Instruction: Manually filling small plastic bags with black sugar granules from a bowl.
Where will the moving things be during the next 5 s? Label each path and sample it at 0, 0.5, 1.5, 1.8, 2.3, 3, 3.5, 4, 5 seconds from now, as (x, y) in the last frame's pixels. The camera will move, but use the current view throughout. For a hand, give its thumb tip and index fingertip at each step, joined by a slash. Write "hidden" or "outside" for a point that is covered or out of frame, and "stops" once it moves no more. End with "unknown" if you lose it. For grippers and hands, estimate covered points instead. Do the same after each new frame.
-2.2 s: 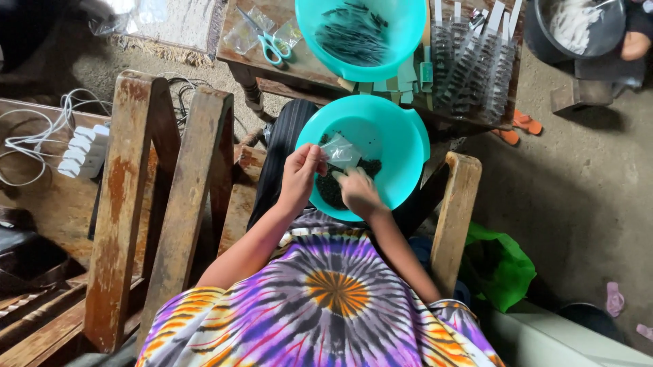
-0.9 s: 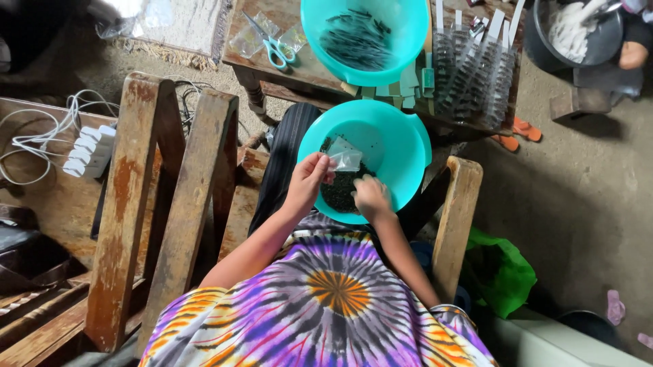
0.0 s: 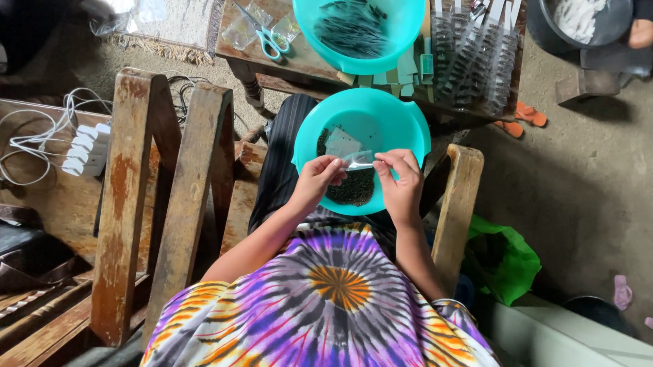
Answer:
right hand: (375, 160)/(376, 156) (367, 163)/(363, 153) (380, 159)/(379, 154) (382, 151)/(377, 145) (361, 185)/(355, 185) (386, 158)/(383, 153) (352, 183)/(355, 173) (374, 174)/(376, 173) (355, 186)/(358, 184)

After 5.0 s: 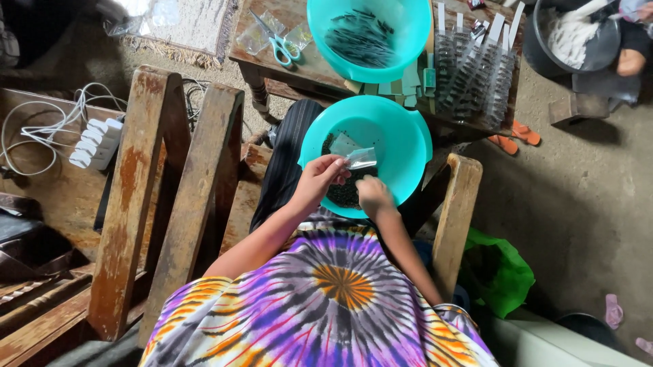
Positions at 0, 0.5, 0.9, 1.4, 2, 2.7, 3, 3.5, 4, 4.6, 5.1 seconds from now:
small clear plastic bag: (361, 159) (360, 159) (364, 161) (368, 160) (368, 161) (358, 170) (360, 173) (363, 166) (371, 162) stops
left hand: (343, 161)/(350, 163) (343, 161)/(350, 163) (345, 164)/(352, 163) (348, 166)/(355, 164) (353, 172)/(360, 162) (361, 179)/(359, 155) (356, 181)/(360, 176) (364, 176)/(365, 168) (369, 171)/(369, 144) (369, 173)/(370, 132) (370, 174)/(376, 131)
right hand: (357, 191)/(359, 190) (384, 172)/(382, 170) (393, 160)/(391, 157) (392, 159)/(385, 151) (376, 164)/(376, 165) (368, 175)/(366, 178) (371, 174)/(367, 179) (370, 168)/(375, 157) (374, 166)/(374, 171) (377, 169)/(378, 176) (378, 167)/(379, 175)

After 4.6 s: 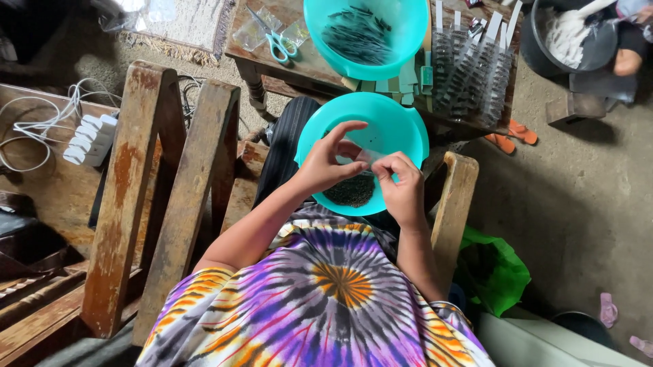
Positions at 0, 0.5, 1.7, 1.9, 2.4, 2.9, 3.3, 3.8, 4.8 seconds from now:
left hand: (366, 166)/(367, 124) (366, 168)/(372, 124) (365, 158)/(366, 155) (365, 161)/(367, 152) (361, 164)/(363, 155) (359, 163)/(361, 156) (357, 164)/(361, 156) (355, 167)/(363, 158) (353, 178)/(355, 173)
right hand: (373, 162)/(375, 170) (375, 160)/(376, 168) (370, 162)/(371, 161) (369, 162)/(371, 159) (365, 166)/(366, 160) (364, 165)/(366, 162) (360, 161)/(362, 159) (364, 160)/(365, 158) (389, 153)/(374, 152)

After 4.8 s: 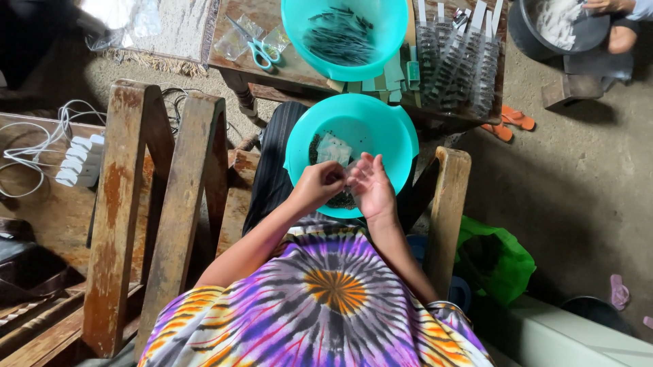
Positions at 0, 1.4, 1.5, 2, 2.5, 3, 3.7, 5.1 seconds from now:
small clear plastic bag: (349, 171) (357, 159) (355, 160) (358, 157) (354, 153) (376, 13) hidden hidden
left hand: (344, 183)/(346, 178) (354, 173)/(355, 143) (352, 173)/(355, 141) (349, 171)/(358, 137) (339, 167)/(344, 122) (328, 171)/(322, 131) (328, 173)/(327, 143) (341, 160)/(337, 140)
right hand: (379, 155)/(364, 154) (360, 169)/(363, 174) (357, 171)/(361, 174) (353, 168)/(359, 171) (358, 146)/(359, 146) outside (369, 26)/(372, 9) (355, 158)/(356, 159)

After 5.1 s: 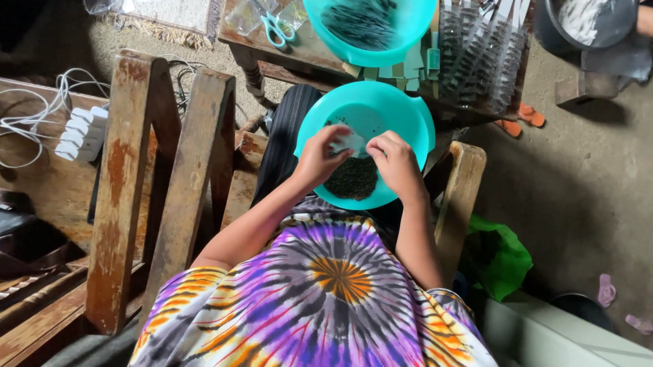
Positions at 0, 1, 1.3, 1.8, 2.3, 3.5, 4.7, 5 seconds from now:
left hand: (352, 151)/(350, 130) (349, 136)/(353, 151) (346, 136)/(352, 147) (332, 130)/(340, 137) (335, 135)/(342, 142) (334, 137)/(344, 140) (342, 146)/(351, 145) (341, 146)/(350, 145)
right hand: (368, 150)/(368, 151) (395, 154)/(388, 151) (375, 161)/(374, 160) (347, 167)/(349, 160) (351, 183)/(355, 181) (365, 175)/(365, 173) (356, 180)/(357, 179) (379, 161)/(377, 160)

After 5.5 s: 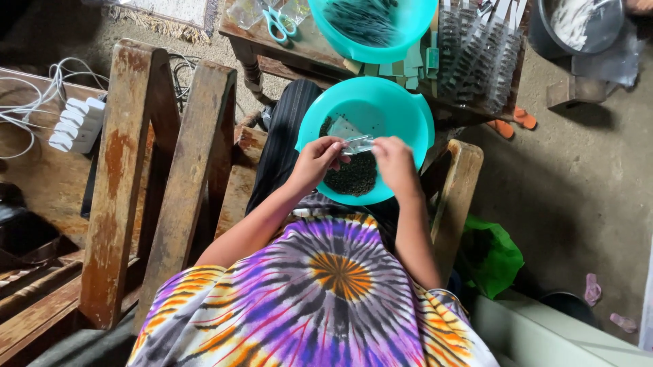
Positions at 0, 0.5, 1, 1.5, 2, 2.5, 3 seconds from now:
left hand: (340, 145)/(349, 144) (341, 144)/(350, 144) (345, 147)/(354, 147) (346, 143)/(354, 139) (357, 158)/(356, 130) (361, 156)/(361, 148) (359, 143)/(359, 134)
right hand: (375, 148)/(373, 144) (362, 173)/(364, 175) (381, 143)/(378, 137) (368, 151)/(370, 150) (378, 151)/(375, 155) (364, 153)/(375, 130) (365, 145)/(365, 149)

